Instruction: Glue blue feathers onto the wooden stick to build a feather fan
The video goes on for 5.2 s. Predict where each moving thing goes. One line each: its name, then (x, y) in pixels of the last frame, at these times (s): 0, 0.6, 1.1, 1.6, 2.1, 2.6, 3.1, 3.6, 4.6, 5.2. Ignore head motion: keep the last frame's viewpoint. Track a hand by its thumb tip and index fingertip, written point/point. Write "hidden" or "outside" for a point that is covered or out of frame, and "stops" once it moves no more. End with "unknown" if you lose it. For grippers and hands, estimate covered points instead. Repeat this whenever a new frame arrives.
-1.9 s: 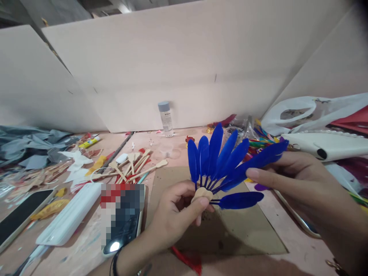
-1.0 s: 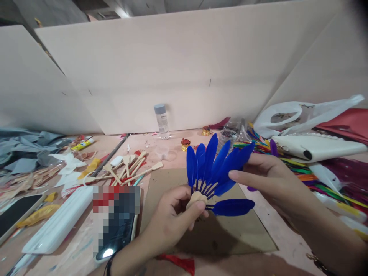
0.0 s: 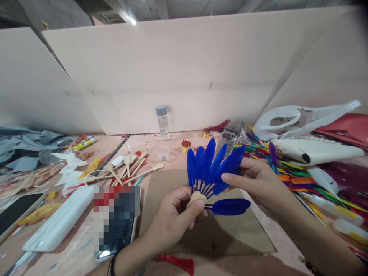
blue feather fan on wooden stick: (207, 182) (204, 180) (203, 183) (200, 185) (201, 184) (200, 185) (200, 185) (200, 185) (199, 182) (199, 182)
single blue feather: (230, 165) (222, 161) (222, 163) (217, 166) (220, 166) (220, 167) (219, 167) (218, 167) hidden hidden
left hand: (206, 198)/(200, 210) (203, 195)/(198, 206) (206, 198)/(197, 207) (202, 193)/(198, 204) (206, 196)/(201, 205) (201, 195)/(198, 202) stops
right hand: (218, 178)/(219, 174) (214, 179)/(209, 166) (204, 192)/(202, 187) (199, 200)/(197, 188) (201, 196)/(200, 189) (201, 194)/(199, 188) (200, 194)/(199, 189) (200, 195)/(200, 190) (202, 194)/(199, 193) (201, 192)/(197, 190)

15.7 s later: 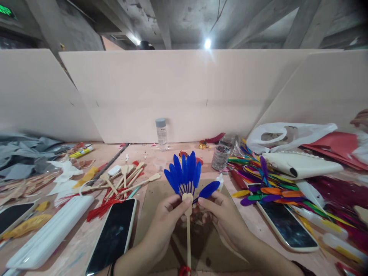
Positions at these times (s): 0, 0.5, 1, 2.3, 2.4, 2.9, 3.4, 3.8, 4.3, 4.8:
blue feather fan on wooden stick: (187, 186) (189, 189) (190, 191) (193, 193) (193, 194) (192, 193) (190, 192) (190, 191) (191, 191) (194, 195)
left hand: (194, 199)/(194, 203) (199, 202)/(198, 204) (200, 202)/(199, 208) (201, 206)/(200, 215) (201, 206)/(199, 215) (200, 206)/(198, 210) (198, 204)/(196, 211) (198, 204)/(196, 210) (199, 205)/(197, 210) (200, 206)/(201, 214)

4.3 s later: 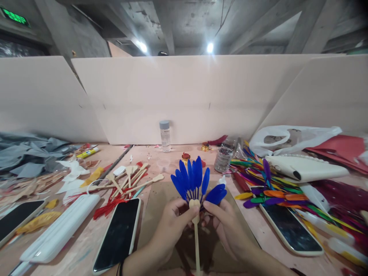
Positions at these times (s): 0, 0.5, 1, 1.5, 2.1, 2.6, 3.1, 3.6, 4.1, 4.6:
blue feather fan on wooden stick: (194, 192) (197, 195) (198, 197) (198, 197) (199, 195) (207, 202) (206, 201) (205, 200) stops
left hand: (202, 205)/(201, 210) (204, 205)/(204, 214) (207, 210)/(205, 214) (204, 209)/(204, 213) (199, 208)/(196, 209) (203, 217)/(201, 220) (207, 214)/(201, 223) (206, 212)/(200, 223) stops
right hand: (203, 199)/(202, 202) (204, 199)/(206, 201) (203, 200)/(206, 203) (204, 201)/(206, 200) (214, 192)/(217, 195) (216, 206)/(213, 208) (206, 217)/(203, 206) (204, 214)/(202, 203) (203, 214)/(199, 211) (203, 213)/(201, 211)

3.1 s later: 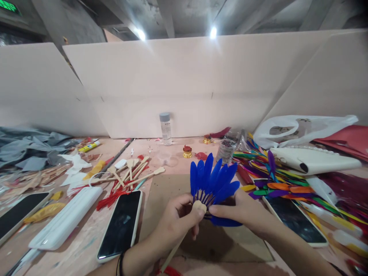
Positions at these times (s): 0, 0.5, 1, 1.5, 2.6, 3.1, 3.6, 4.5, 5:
right hand: (207, 209)/(204, 198) (204, 207)/(202, 195) (203, 206)/(200, 203) (204, 205)/(202, 203) (203, 203)/(199, 199) stops

